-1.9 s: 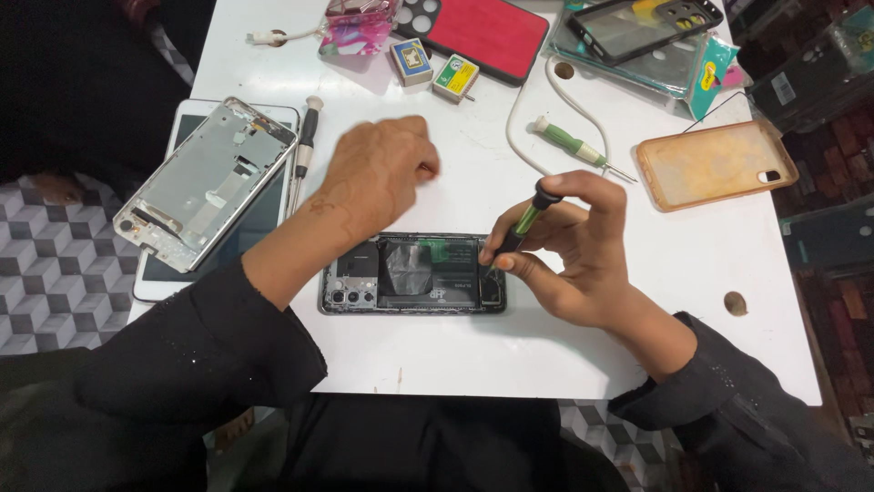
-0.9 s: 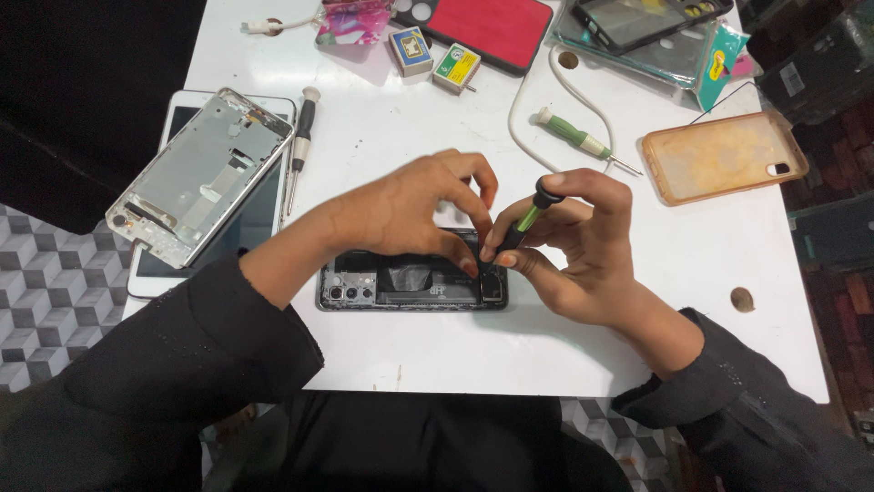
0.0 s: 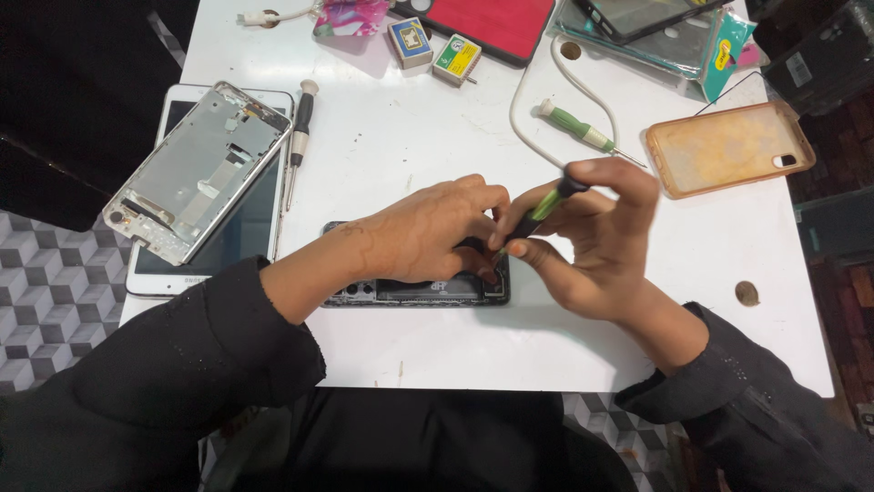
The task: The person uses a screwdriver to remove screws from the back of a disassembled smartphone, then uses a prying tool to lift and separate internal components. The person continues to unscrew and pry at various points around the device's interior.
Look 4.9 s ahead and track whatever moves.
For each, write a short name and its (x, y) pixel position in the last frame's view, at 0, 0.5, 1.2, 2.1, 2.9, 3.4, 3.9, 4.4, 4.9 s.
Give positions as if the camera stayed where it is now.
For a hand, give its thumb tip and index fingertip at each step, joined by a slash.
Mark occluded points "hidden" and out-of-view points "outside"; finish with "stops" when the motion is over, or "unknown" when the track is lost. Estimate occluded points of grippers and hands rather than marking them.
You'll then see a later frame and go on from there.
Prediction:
black and green precision screwdriver: (545, 208) (540, 208) hidden hidden hidden hidden (524, 210) (552, 184) (557, 186)
black smartphone with exposed internals: (415, 265) (415, 265) (415, 265) (413, 270) (414, 270) (419, 264) (433, 249) (432, 221) (434, 224)
left hand: (487, 281)/(480, 264) (371, 128)/(371, 114) (423, 162)/(388, 130) (383, 143)/(384, 126) (389, 159)/(374, 133) (377, 154)/(366, 126) (367, 117)/(361, 114) (434, 198)/(412, 168) (437, 218)/(428, 186)
right hand: (511, 240)/(572, 174) (513, 242)/(561, 172) (467, 335)/(462, 203) (462, 331)/(455, 221) (466, 330)/(456, 230) (469, 320)/(459, 220) (489, 296)/(487, 186) (502, 244)/(528, 162) (505, 242)/(529, 159)

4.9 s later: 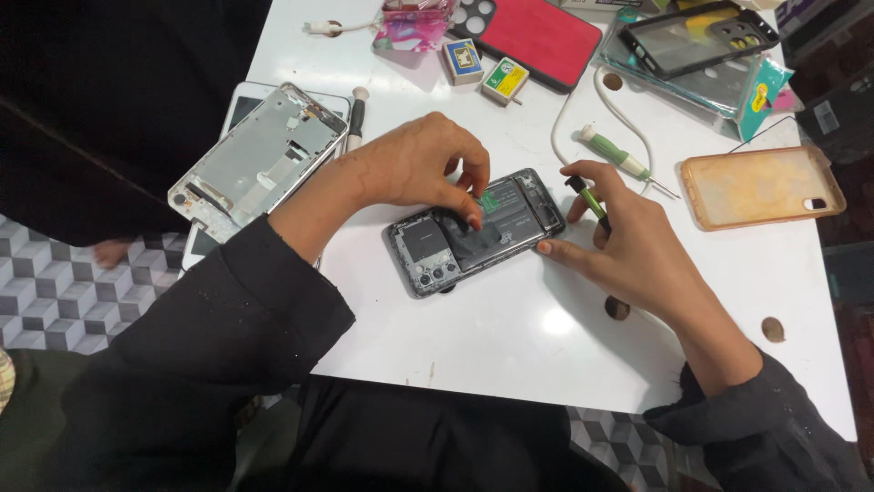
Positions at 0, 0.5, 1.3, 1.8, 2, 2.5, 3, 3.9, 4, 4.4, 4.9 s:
black and green precision screwdriver: (594, 205) (587, 210) (584, 229) (579, 227) (575, 225) (615, 176) (502, 140) (490, 179) (489, 181) stops
black smartphone with exposed internals: (474, 232) (478, 243) (484, 253) (480, 271) stops
left hand: (475, 228)/(468, 197) (481, 252)/(490, 207) (396, 129)/(410, 134) (393, 131)/(403, 140) (390, 134)/(404, 142) (393, 134)/(412, 123) (394, 140)/(412, 120) (398, 130)/(435, 103) (397, 130)/(434, 104) (403, 128)/(425, 106) (403, 130)/(415, 117)
right hand: (540, 255)/(567, 178) (533, 264)/(559, 190) (538, 244)/(545, 204) (540, 242)/(546, 200) (536, 249)/(548, 203) (610, 164)/(656, 145) (486, 176)/(526, 120) (463, 218)/(520, 142) (464, 220)/(517, 145) (465, 224)/(516, 150) (468, 229)/(509, 152)

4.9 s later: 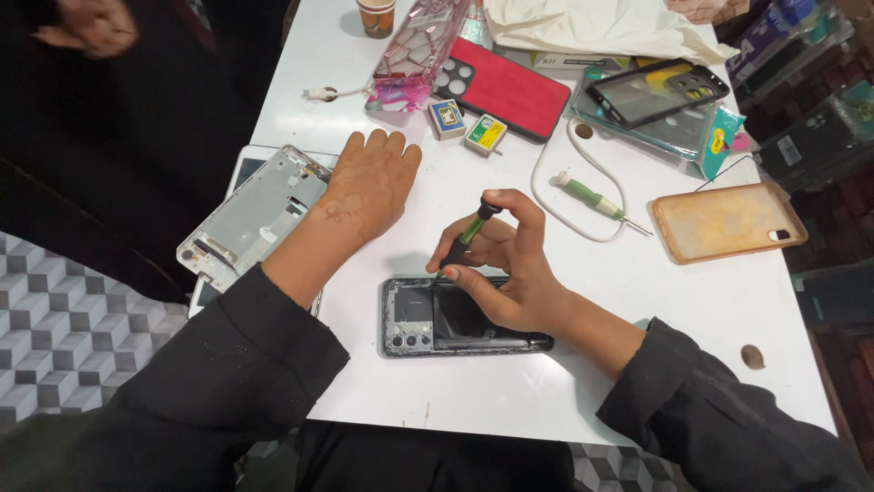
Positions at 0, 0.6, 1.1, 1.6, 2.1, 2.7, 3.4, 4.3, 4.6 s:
black and green precision screwdriver: (470, 232) (465, 235) (445, 264) (446, 255) (453, 239) (450, 234) (457, 241) (453, 236) (453, 233)
left hand: (392, 180)/(402, 168) (429, 240)/(431, 233) (394, 308)/(379, 274) (396, 308)/(379, 271) (395, 309)/(376, 275) (394, 308)/(375, 274) (401, 309)/(382, 274) stops
right hand: (452, 271)/(483, 203) (443, 271)/(477, 199) (450, 272)/(456, 237) (450, 266)/(461, 231) (452, 261)/(474, 203) (454, 257)/(464, 203) (447, 268)/(468, 211) (444, 276)/(467, 213) (455, 261)/(468, 198)

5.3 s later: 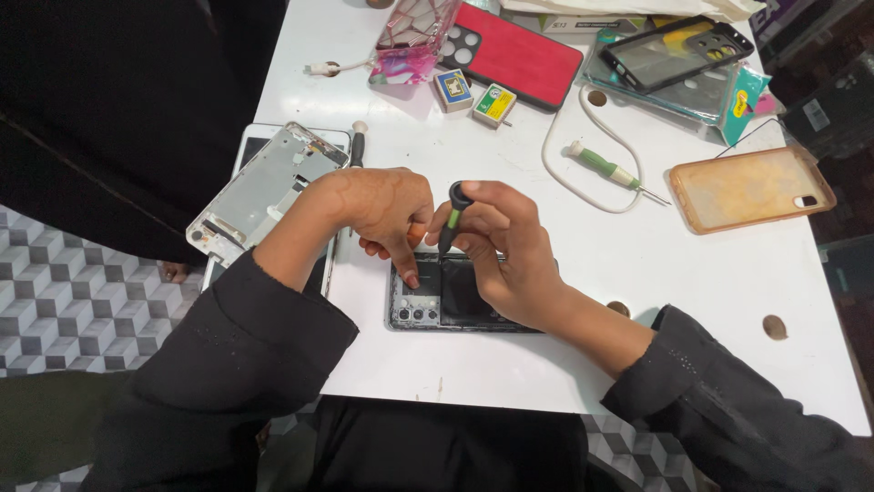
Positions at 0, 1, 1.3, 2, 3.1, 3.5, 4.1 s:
left hand: (406, 287)/(386, 249) (407, 288)/(389, 251) (407, 289)/(389, 250) (405, 290)/(388, 253) (417, 291)/(402, 260) (430, 284)/(416, 263) (432, 287)/(424, 261)
right hand: (466, 239)/(468, 190) (464, 239)/(470, 189) (463, 236)/(476, 184) (462, 236)/(472, 187) (456, 242)/(464, 188) (453, 236)/(474, 181) (434, 249)/(445, 190)

